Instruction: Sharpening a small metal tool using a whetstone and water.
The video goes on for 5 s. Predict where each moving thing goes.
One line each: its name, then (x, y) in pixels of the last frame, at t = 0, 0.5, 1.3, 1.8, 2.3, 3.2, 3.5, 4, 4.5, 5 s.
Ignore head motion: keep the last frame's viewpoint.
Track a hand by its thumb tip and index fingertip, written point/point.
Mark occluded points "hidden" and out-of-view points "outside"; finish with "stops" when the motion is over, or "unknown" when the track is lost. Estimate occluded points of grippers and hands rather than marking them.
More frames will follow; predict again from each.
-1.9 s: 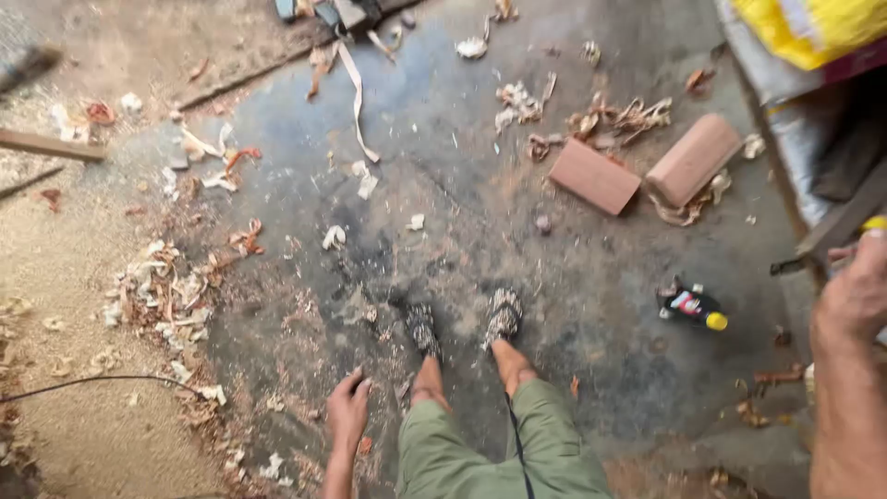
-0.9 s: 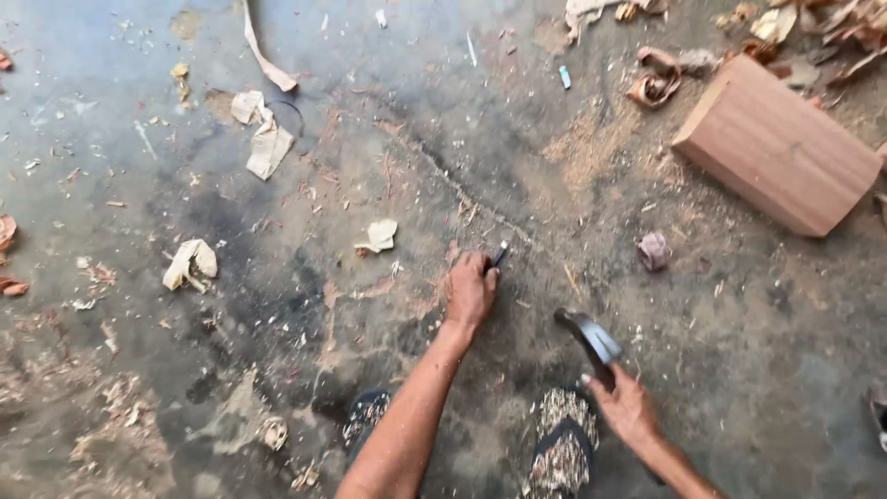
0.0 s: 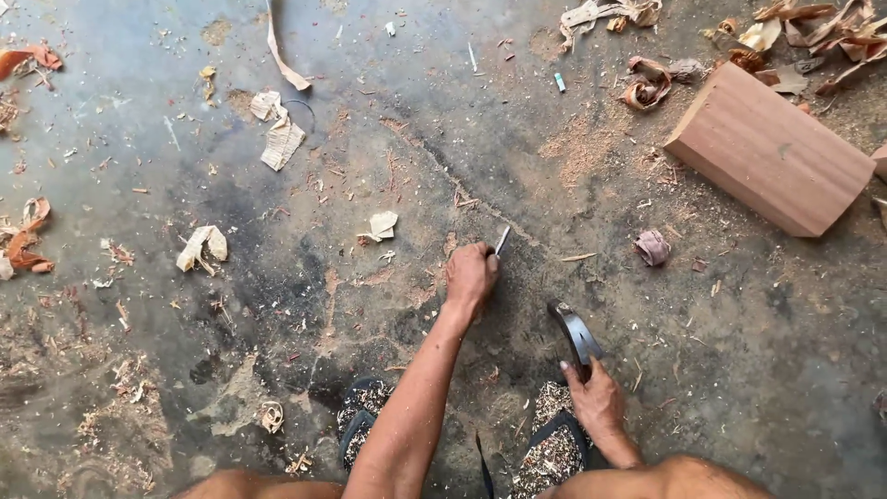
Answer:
claw hammer with wooden handle: (579, 349) (581, 347) (585, 336) (586, 343) (582, 337) (576, 362) (607, 344) (550, 298) (521, 290) (514, 284)
small thin metal blade: (500, 243) (496, 233) (456, 234) (433, 223) (447, 235) (437, 256) (485, 264) (485, 267) (479, 272) (476, 273)
left hand: (491, 258)/(490, 254) (488, 251)/(491, 252) (457, 244)/(450, 240) (429, 239)/(419, 228) (435, 249)/(430, 240) (431, 266)/(425, 256) (472, 275)/(468, 270) (474, 280)/(469, 271) (469, 283)/(466, 274) (467, 285)/(461, 274)
right hand: (564, 365)/(583, 358) (568, 363)/(586, 361) (569, 358)/(589, 360) (571, 362)/(592, 366) (567, 357)/(586, 357) (574, 376)/(595, 369) (585, 366)/(593, 362) (551, 338)/(562, 300) (533, 323)/(519, 297) (527, 319)/(514, 288)

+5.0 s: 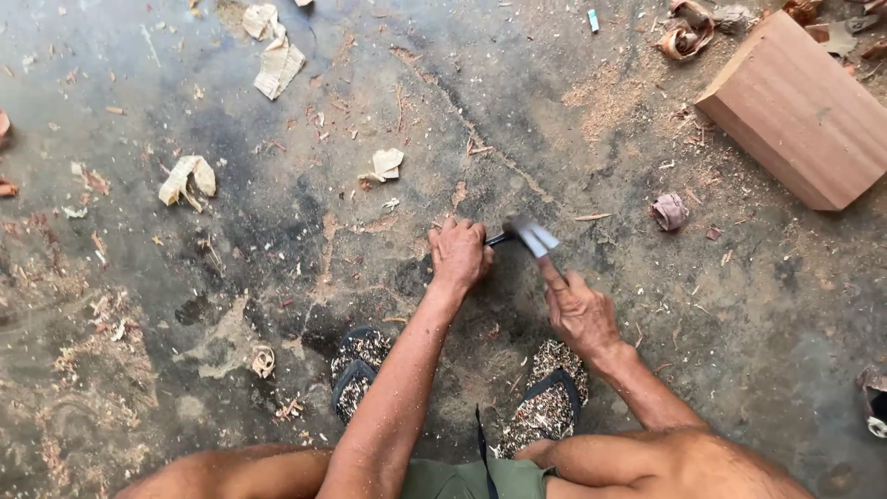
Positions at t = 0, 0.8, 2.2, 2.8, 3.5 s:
claw hammer with wooden handle: (539, 252) (581, 293) (530, 252) (523, 245) (539, 247)
left hand: (485, 252)/(479, 240) (492, 238)/(490, 243) (477, 243)/(469, 241) (473, 246)/(467, 239) (470, 242)/(463, 237)
right hand: (550, 290)/(541, 257) (570, 325)/(595, 287) (540, 287)/(547, 271) (541, 284)/(540, 260) (541, 285)/(537, 253)

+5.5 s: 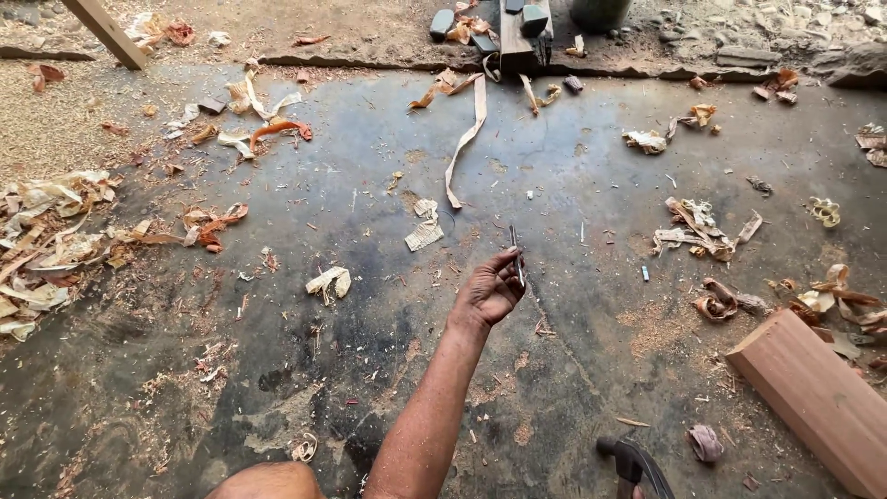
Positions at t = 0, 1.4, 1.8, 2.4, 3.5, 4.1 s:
claw hammer with wooden handle: hidden hidden hidden hidden (638, 372) (509, 352)
small thin metal blade: (517, 255) (499, 259) (492, 259) (496, 272) (477, 352) (477, 355)
left hand: (512, 249)/(514, 253) (492, 251)/(503, 255) (484, 249)/(496, 251) (482, 251)/(496, 252) (469, 362)/(473, 366) (472, 360)/(470, 359)

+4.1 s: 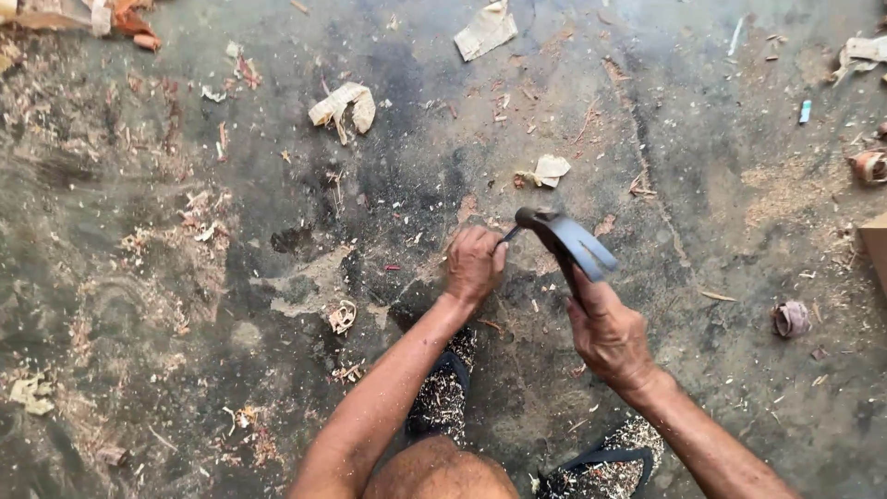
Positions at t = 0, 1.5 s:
claw hammer with wooden handle: (568, 252) (604, 267)
right hand: (570, 308)/(578, 265) (585, 291)/(625, 252)

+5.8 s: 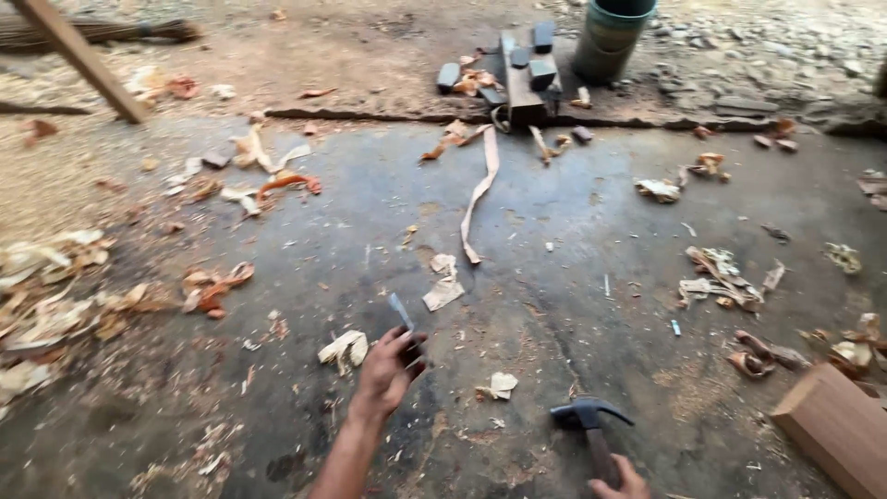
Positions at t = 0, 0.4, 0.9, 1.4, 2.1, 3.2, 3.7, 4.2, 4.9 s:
claw hammer with wooden handle: (595, 435) (636, 448) (701, 467) hidden hidden hidden hidden hidden hidden
small thin metal blade: (406, 324) (390, 321) (343, 323) (421, 231) hidden hidden hidden (628, 20) (642, 4)
light gray wedge-shaped whetstone: (542, 73) (542, 73) (542, 73) (542, 73) (542, 73) (542, 73) (542, 73) (578, 19) (482, 38)
small dark flat whetstone: (520, 57) (520, 57) (520, 57) (520, 57) (520, 57) (520, 57) (520, 57) (520, 57) (554, 42)
left hand: (406, 334)/(411, 326) (386, 324)/(390, 317) (348, 320)/(350, 320) (421, 225)/(424, 226) (491, 29)/(491, 35) unknown

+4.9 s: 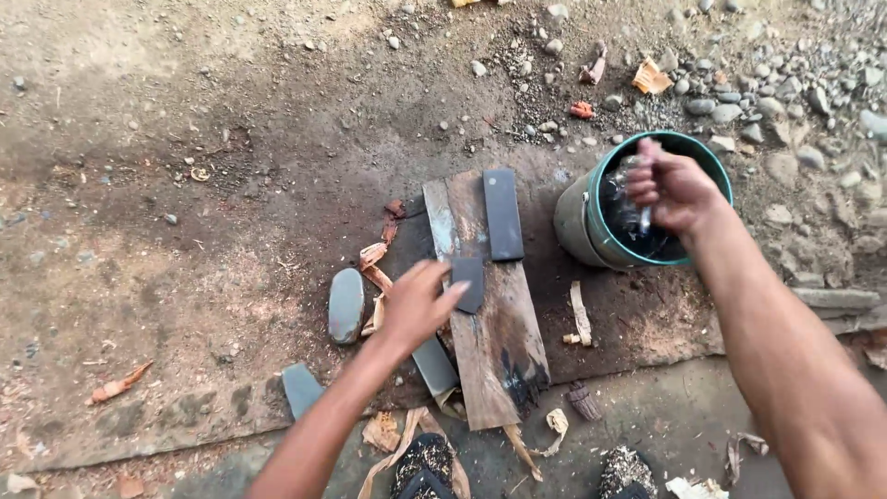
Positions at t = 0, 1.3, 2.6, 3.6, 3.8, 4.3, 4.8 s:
small thin metal blade: (646, 205) hidden (549, 272) hidden hidden (522, 304) (536, 325)
small dark flat whetstone: (468, 284) (420, 304) stops
long dark rectangular whetstone: (502, 213) (509, 253) (501, 272) (502, 292) (494, 293) (471, 276) (471, 276)
left hand: (460, 284)/(443, 265) (513, 256)/(521, 269) (503, 294)/(491, 277) (496, 300)/(489, 280) (501, 296)/(495, 269) (505, 329)/(501, 309) (523, 323)/(520, 310)
right hand: (637, 141)/(644, 161) (579, 199)/(581, 219) (557, 259)/(544, 246) (633, 185)/(630, 193) (553, 263)/(543, 249) (541, 282)/(531, 281) (540, 312)/(534, 309)

